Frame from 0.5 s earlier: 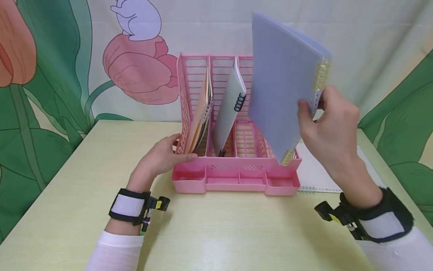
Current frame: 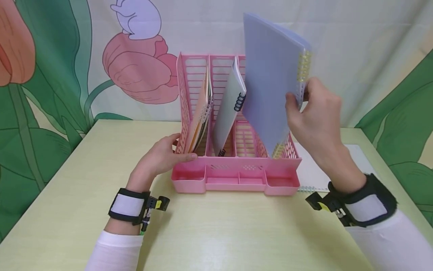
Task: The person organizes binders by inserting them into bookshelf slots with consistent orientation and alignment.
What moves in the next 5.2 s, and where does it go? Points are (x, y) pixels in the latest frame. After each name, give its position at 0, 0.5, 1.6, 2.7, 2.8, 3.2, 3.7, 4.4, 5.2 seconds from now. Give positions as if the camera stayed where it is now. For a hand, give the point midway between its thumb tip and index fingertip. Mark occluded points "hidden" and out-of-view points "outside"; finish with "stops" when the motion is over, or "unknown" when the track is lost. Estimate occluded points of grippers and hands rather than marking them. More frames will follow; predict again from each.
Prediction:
blue binder with yellow rings: (273, 83) (264, 83) (259, 83) (254, 87) (254, 87) (253, 88) (253, 88) (250, 88) (249, 92)
right hand: (279, 96) (269, 92) (265, 91) (254, 94) (254, 95) (253, 94) (254, 93) (249, 93) (247, 104)

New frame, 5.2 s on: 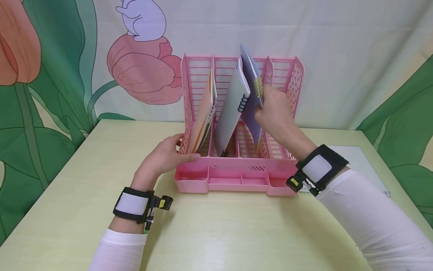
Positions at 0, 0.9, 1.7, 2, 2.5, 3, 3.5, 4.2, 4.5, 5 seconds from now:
blue binder with yellow rings: (252, 94) (252, 102) (251, 106) stops
right hand: (250, 106) (248, 113) (244, 117) (242, 118) (242, 124) (248, 126) (260, 123) (287, 122) (291, 132) (292, 156)

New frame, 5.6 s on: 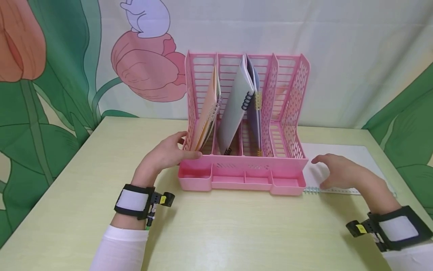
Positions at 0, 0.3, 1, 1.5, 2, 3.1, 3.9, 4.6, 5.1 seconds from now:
translucent white binder: (344, 152) (344, 152) (344, 152) (344, 152) (344, 152) (344, 160) (342, 157) (341, 152) (329, 151)
right hand: (298, 171) (297, 173) (300, 176) (299, 177) (299, 179) (304, 180) (306, 177) (310, 166) (311, 160)

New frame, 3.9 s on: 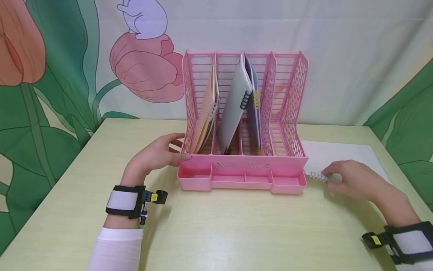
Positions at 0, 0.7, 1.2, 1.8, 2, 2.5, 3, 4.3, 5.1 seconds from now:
translucent white binder: (342, 155) (341, 150) (329, 149) (326, 138) (328, 132) (332, 127) (337, 123) (341, 119) (341, 120)
right hand: (307, 175) (310, 165) (312, 158) (316, 149) (319, 145) (329, 139) (338, 134) (348, 129) (341, 132)

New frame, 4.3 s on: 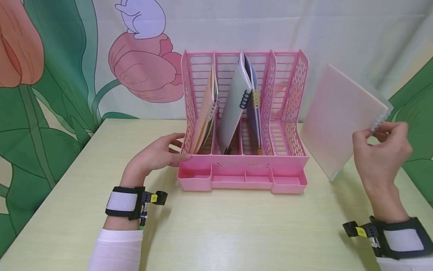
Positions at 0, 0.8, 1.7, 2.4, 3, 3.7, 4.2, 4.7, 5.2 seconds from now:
translucent white binder: (342, 118) (341, 119) (341, 119) (344, 118) (346, 112) (356, 99) (364, 92) (369, 85) (357, 77)
right hand: (349, 128) (342, 131) (334, 137) (340, 136) (342, 131) (351, 123) (359, 117) (362, 113) (351, 110)

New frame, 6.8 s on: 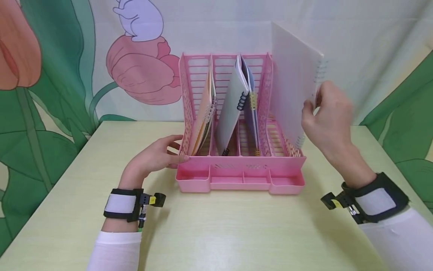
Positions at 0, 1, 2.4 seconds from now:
translucent white binder: (294, 84) (286, 90) (282, 107)
right hand: (296, 103) (286, 102) (276, 117)

